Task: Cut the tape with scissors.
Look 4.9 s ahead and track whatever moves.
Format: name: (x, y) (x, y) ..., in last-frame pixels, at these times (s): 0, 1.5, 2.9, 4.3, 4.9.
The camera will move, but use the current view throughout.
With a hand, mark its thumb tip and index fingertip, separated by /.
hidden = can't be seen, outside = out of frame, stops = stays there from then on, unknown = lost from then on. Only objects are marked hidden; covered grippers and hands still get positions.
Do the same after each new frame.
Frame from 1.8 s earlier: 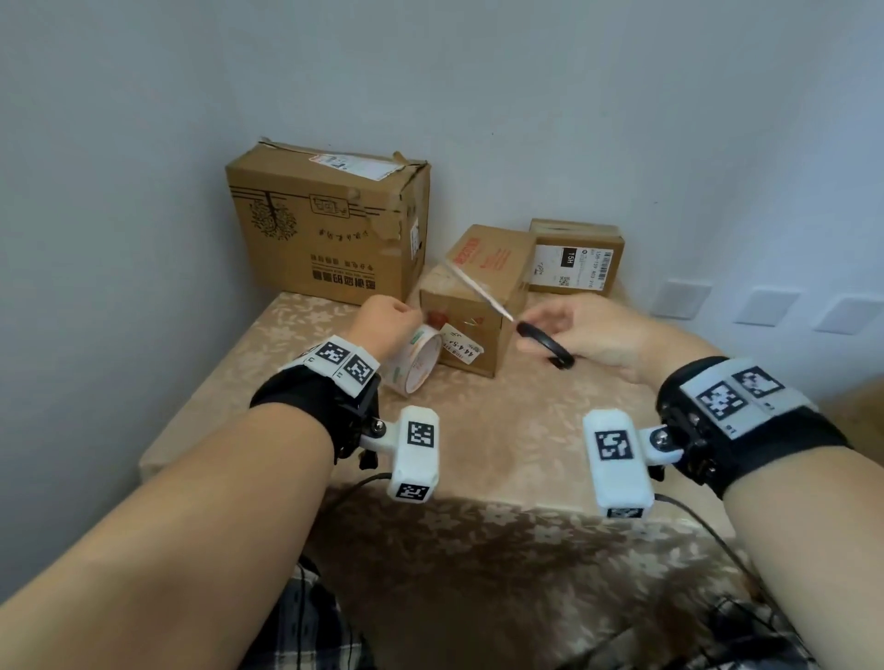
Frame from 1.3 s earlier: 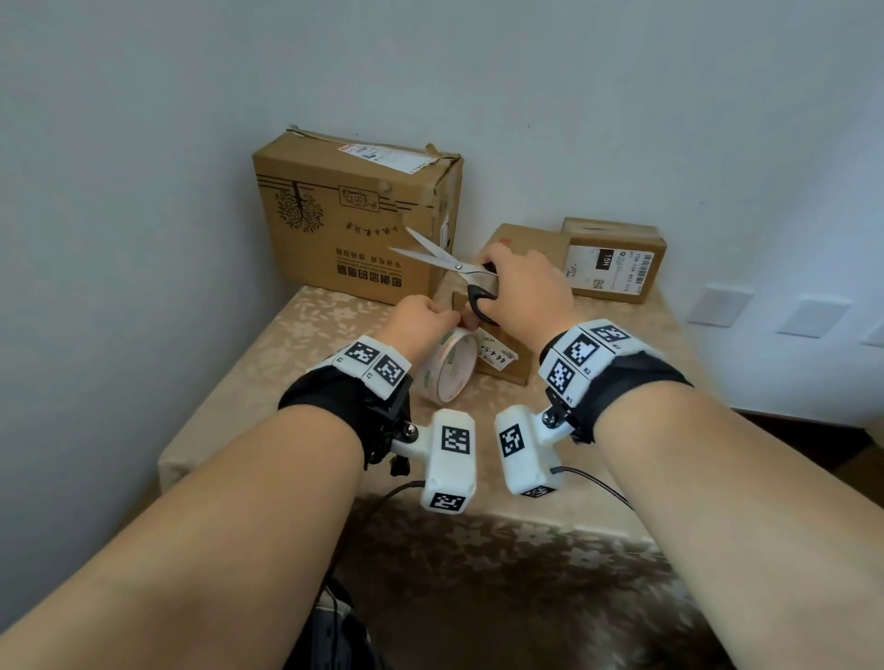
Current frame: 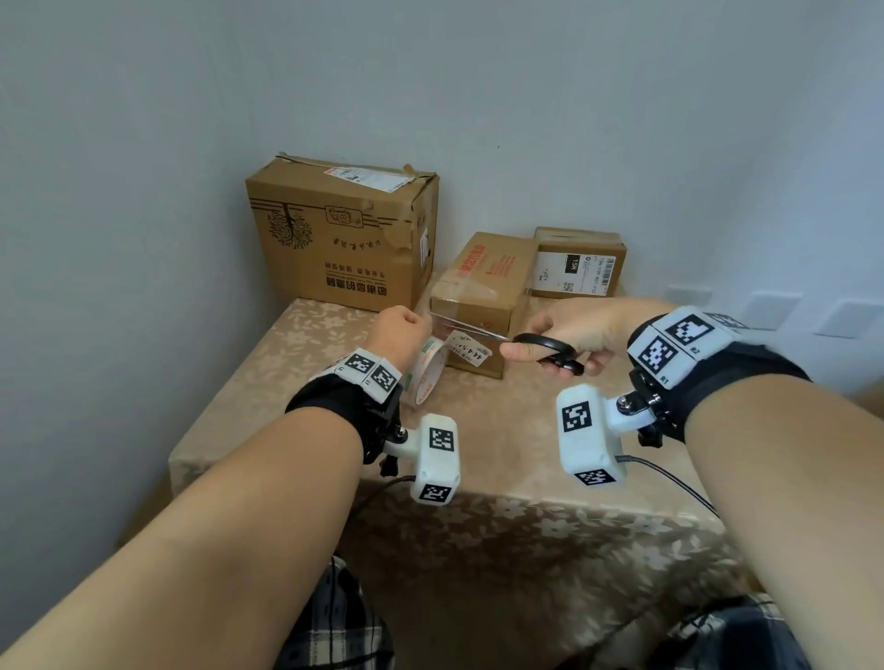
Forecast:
roll of clear packing tape: (424, 372) (410, 374) (405, 328) (423, 310) (409, 304)
black-handled scissors: (514, 341) (484, 355) (466, 399) stops
medium cardboard box with red print: (485, 298) (485, 298) (495, 299) (507, 288) (507, 288)
left hand: (422, 322)/(427, 330) (415, 329)/(413, 336) (407, 300)/(404, 297) (431, 302)/(433, 286) (436, 304)/(436, 290)
right hand: (495, 350)/(518, 361) (457, 375)/(484, 368) (453, 317)/(455, 276) (448, 288)/(445, 294) (442, 302)/(443, 305)

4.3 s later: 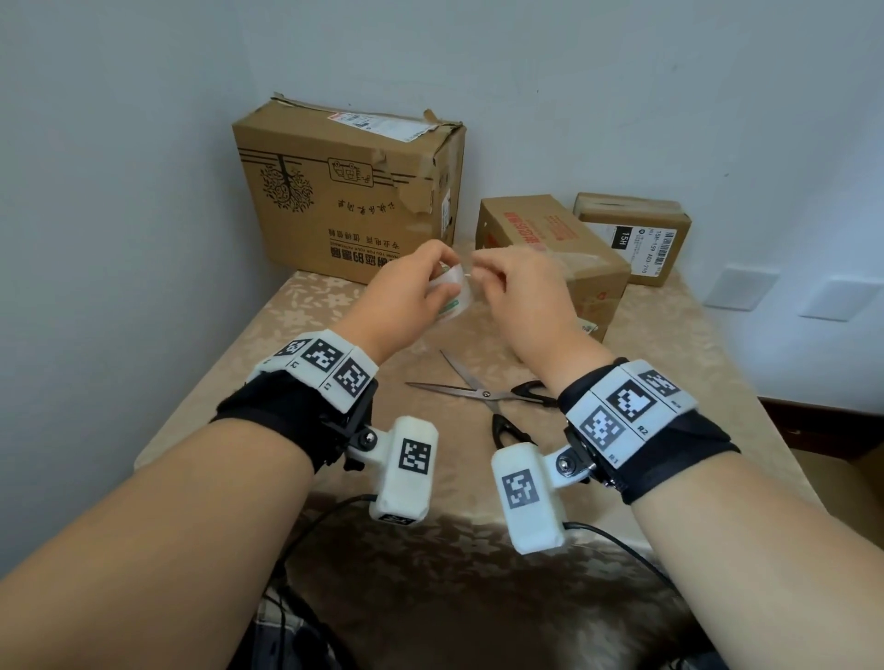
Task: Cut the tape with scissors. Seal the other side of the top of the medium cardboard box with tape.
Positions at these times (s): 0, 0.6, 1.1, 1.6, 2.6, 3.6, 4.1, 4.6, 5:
roll of clear packing tape: (447, 292) (429, 284) (337, 305) (351, 317) stops
medium cardboard box with red print: (552, 265) (552, 265) (543, 274) (547, 273) (544, 278) (564, 300) stops
left hand: (455, 281)/(458, 261) (462, 284)/(462, 266) (428, 321)/(410, 302) (560, 292)/(544, 240) (490, 250)/(441, 231) (508, 277)/(492, 259) (501, 284)/(486, 279) (480, 267)/(467, 250) (430, 259)/(421, 263)
right hand: (479, 264)/(473, 271) (469, 280)/(470, 284) (524, 294)/(533, 244) (559, 287)/(544, 255) (623, 250)/(623, 248) (628, 266)/(643, 264) (533, 280)/(524, 273) (515, 258)/(520, 252) (499, 256)/(493, 269)

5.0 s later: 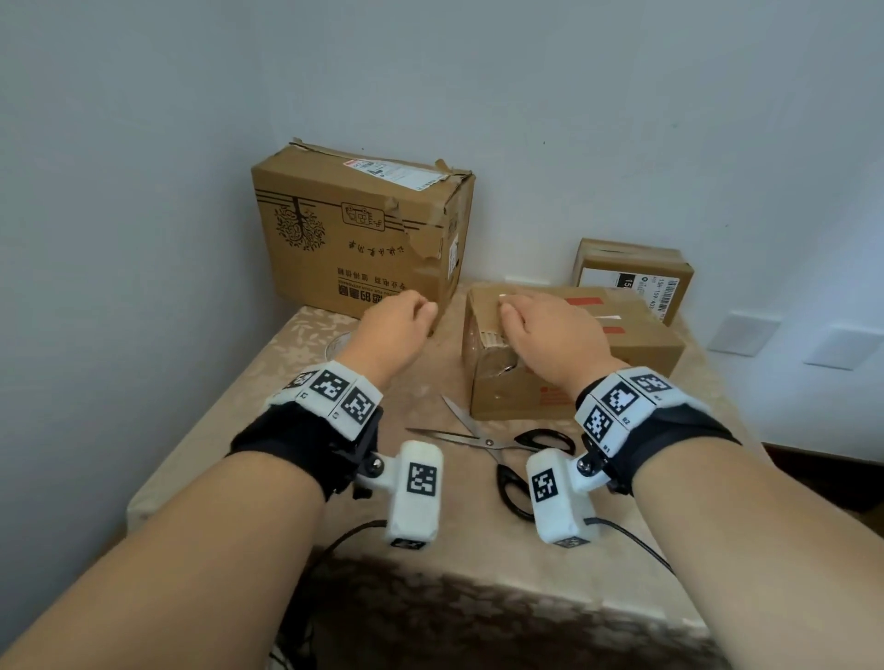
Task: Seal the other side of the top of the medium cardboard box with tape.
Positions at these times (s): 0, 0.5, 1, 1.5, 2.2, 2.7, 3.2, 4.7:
roll of clear packing tape: (345, 345) (424, 305) (463, 341) (459, 287) (544, 286) (596, 283) (576, 283) (609, 289)
left hand: (437, 303)/(427, 305) (420, 306)/(413, 311) (473, 283)/(477, 250) (428, 231)/(427, 246) (438, 285)/(444, 295) (451, 297)/(450, 310) (456, 319)/(454, 339) (520, 321)/(497, 292)
right hand: (506, 302)/(499, 313) (507, 278)/(511, 256) (475, 274)/(469, 285) (459, 249)/(452, 283) (514, 238)/(565, 270) (524, 259)/(575, 255) (537, 256)/(568, 246) (574, 246)/(612, 249)

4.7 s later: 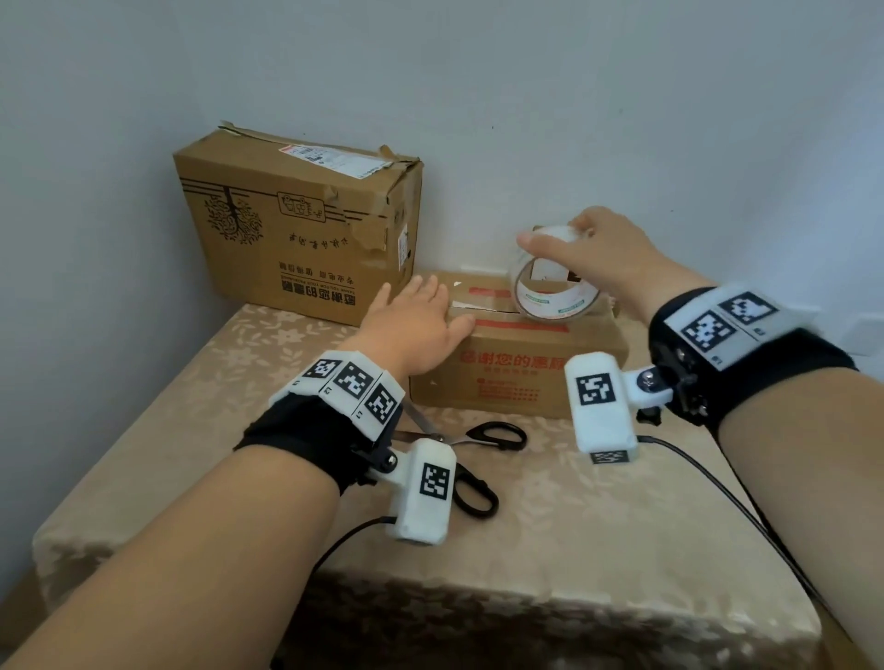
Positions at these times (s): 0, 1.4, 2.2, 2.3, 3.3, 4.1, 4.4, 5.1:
roll of clear packing tape: (555, 276) (613, 289) (665, 326) (660, 344) (632, 373) (644, 363) (650, 391) (666, 374)
medium cardboard box with red print: (518, 345) (518, 345) (496, 346) (495, 343) (495, 343) (495, 343) (497, 347) (497, 335)
left hand: (467, 312)/(445, 282) (554, 362)/(516, 303) (533, 363)/(509, 298) (533, 364)/(508, 300) (536, 379)/(500, 311) (612, 390)/(603, 303) (615, 375)/(595, 311) (573, 347)/(599, 337)
right hand: (516, 233)/(556, 236) (587, 238)/(608, 261) (611, 297)/(654, 302) (609, 314)/(646, 324) (604, 328)/(623, 326) (633, 309)/(634, 334) (631, 337)/(640, 347) (678, 324)/(685, 364)

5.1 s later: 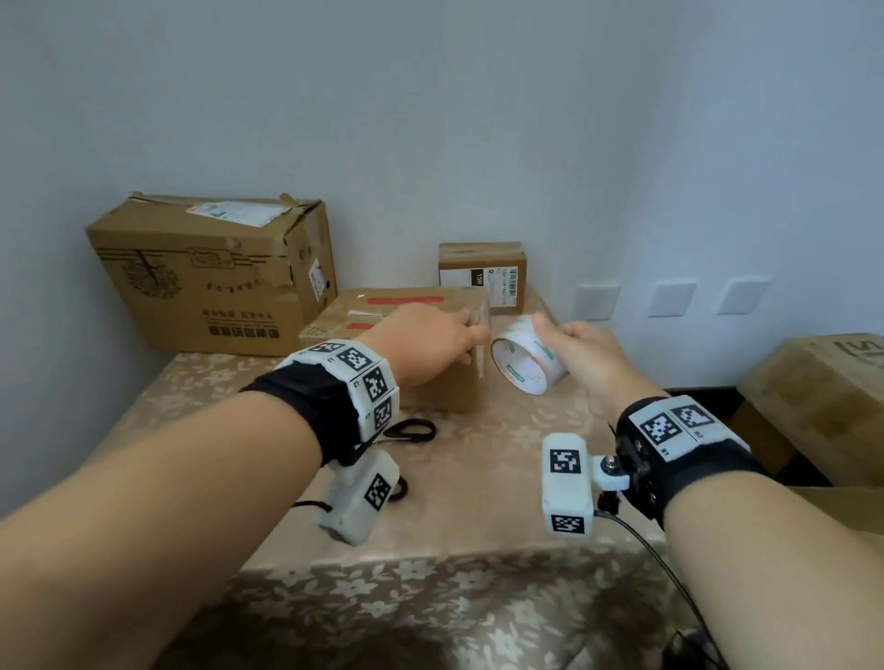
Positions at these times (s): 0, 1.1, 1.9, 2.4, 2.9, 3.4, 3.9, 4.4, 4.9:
roll of clear packing tape: (529, 355) (367, 203) (436, 192) (427, 189) (465, 193) (453, 213) (434, 203) (485, 271) (445, 254)
medium cardboard box with red print: (403, 345) (414, 328) (441, 321) (435, 328) (409, 326) (406, 328) (398, 326) (402, 328) (389, 321)
left hand: (454, 345)/(478, 333) (377, 244)/(361, 226) (439, 231)/(412, 235) (451, 249)/(426, 212) (379, 261)/(366, 232) (407, 239)/(384, 223) (393, 285)/(376, 244) (406, 276)/(381, 240) (411, 257)/(393, 215)
right hand: (530, 313)/(541, 345) (347, 127)/(367, 163) (403, 107)/(427, 151) (399, 135)/(437, 154) (410, 172)/(442, 163) (412, 192)/(433, 190) (395, 147)/(441, 155) (449, 232)/(479, 235) (436, 208)/(451, 241)

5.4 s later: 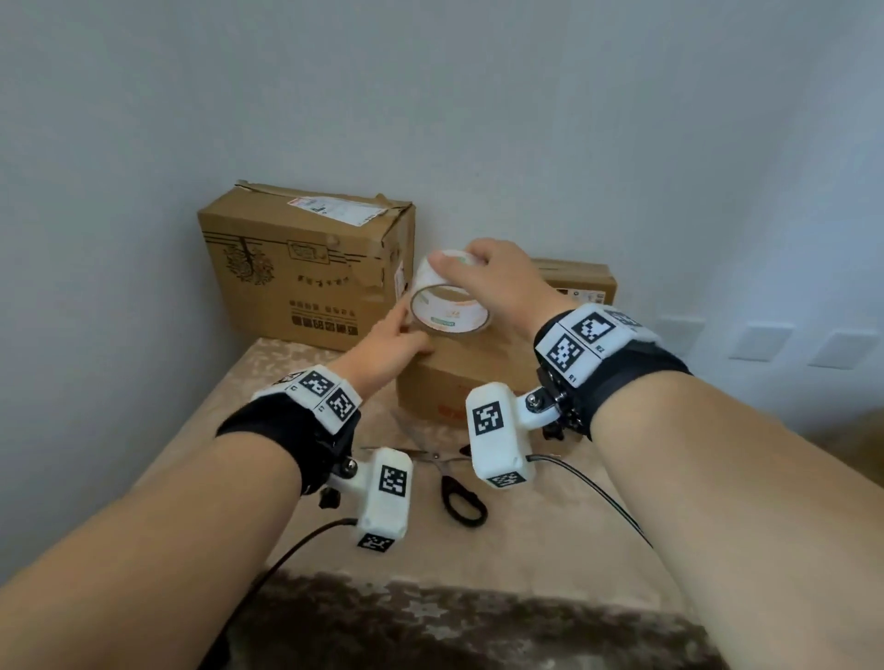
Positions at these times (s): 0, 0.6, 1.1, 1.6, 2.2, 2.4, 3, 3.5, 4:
roll of clear packing tape: (450, 294) (454, 306) (537, 333) (527, 335) (597, 353) (598, 356) (681, 415) (646, 444) (583, 458)
medium cardboard box with red print: (483, 376) (497, 400) (509, 391) (509, 391) (509, 391) (509, 391) (509, 391) (509, 387) (496, 359)
left hand: (441, 339)/(434, 297) (463, 348)/(449, 335) (456, 349)/(452, 320) (503, 383)/(475, 324) (532, 423)/(506, 328) (534, 418)/(515, 330) (528, 414)/(513, 332) (559, 425)/(536, 340) (555, 396)/(561, 355)
right hand: (431, 254)/(466, 278) (432, 267)/(474, 284) (494, 293)/(528, 302) (501, 285)/(523, 310) (555, 305)/(582, 329) (566, 304)/(588, 323) (622, 355)/(674, 380) (618, 375)/(656, 410) (566, 396)/(562, 423)

